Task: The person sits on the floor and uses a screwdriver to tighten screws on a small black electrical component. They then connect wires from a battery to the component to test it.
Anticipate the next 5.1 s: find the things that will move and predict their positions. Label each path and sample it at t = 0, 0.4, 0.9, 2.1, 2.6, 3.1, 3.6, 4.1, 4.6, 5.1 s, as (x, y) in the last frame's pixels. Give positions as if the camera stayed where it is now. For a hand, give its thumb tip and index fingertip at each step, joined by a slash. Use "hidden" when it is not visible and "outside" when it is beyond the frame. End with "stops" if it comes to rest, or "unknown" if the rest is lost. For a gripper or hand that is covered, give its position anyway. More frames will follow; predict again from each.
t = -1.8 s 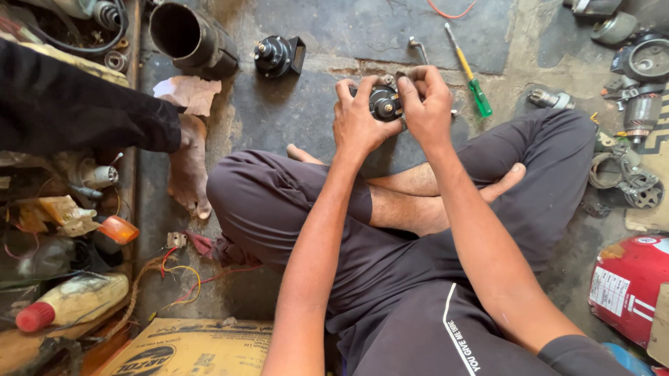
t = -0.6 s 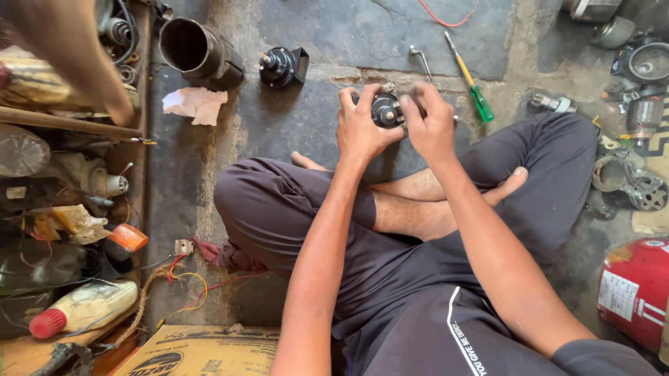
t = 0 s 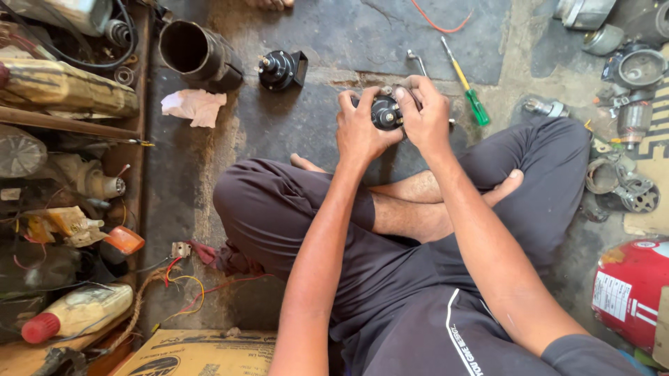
small piece of sandpaper: (415, 100) (416, 99) (416, 104) (414, 105) (413, 105) (429, 102) (419, 110) (413, 100) stops
right hand: (402, 94)/(405, 91) (402, 94)/(407, 90) (401, 95)/(406, 89) (397, 92)/(402, 89) (399, 96)/(405, 90) (422, 102)/(426, 102) (403, 94)/(406, 91) (403, 96)/(403, 96) stops

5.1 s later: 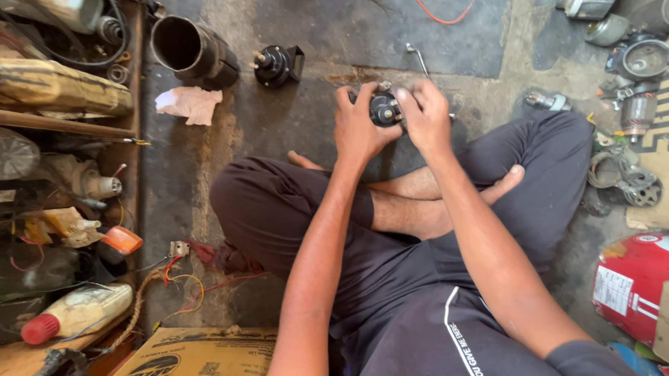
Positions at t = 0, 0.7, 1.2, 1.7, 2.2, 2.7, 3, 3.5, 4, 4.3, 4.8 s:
small piece of sandpaper: (415, 102) (421, 112) (433, 104) (418, 97) (415, 90) (419, 100) (420, 105) (418, 100) (421, 107) (419, 104) (416, 96)
right hand: (402, 95)/(404, 95) (405, 98)/(407, 95) (433, 97)/(434, 101) (405, 86)/(409, 87) (405, 84)/(410, 82) (407, 90)/(408, 91) (405, 92)/(407, 89) (407, 94)/(409, 92) (404, 88)/(410, 86) (405, 88)/(409, 85) (405, 93)/(411, 92)

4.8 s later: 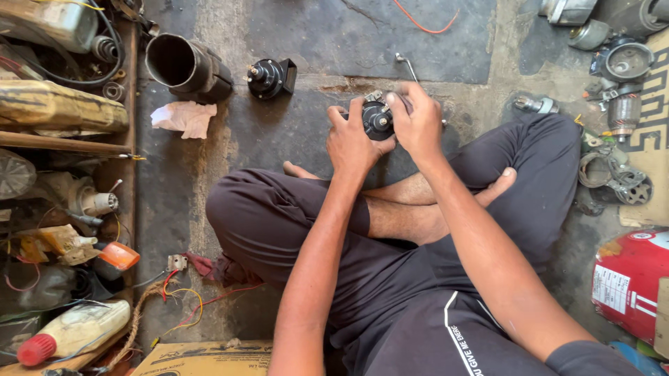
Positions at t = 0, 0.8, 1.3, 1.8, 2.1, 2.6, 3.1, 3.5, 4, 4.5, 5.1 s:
small piece of sandpaper: (406, 104) (408, 107) (417, 128) (412, 126) (411, 122) (410, 121) (408, 115) (410, 116) (412, 126) (409, 121) (411, 118)
right hand: (394, 102)/(400, 101) (394, 98)/(398, 94) (414, 113)/(415, 115) (400, 108)/(404, 108) stops

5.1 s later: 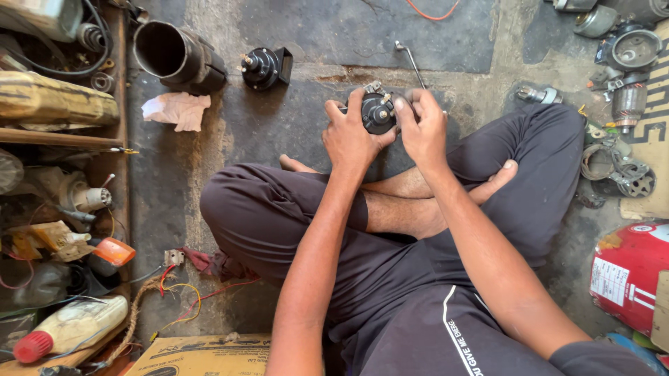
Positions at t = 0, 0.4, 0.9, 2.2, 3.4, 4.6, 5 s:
small piece of sandpaper: (412, 110) (413, 111) (417, 118) (414, 105) (414, 115) (413, 109) (429, 117)
right hand: (399, 100)/(403, 100) (400, 99)/(406, 99) (403, 106)/(407, 109) (402, 94)/(406, 96) (398, 97)/(404, 98) (403, 99)/(408, 102) (417, 111)/(420, 116)

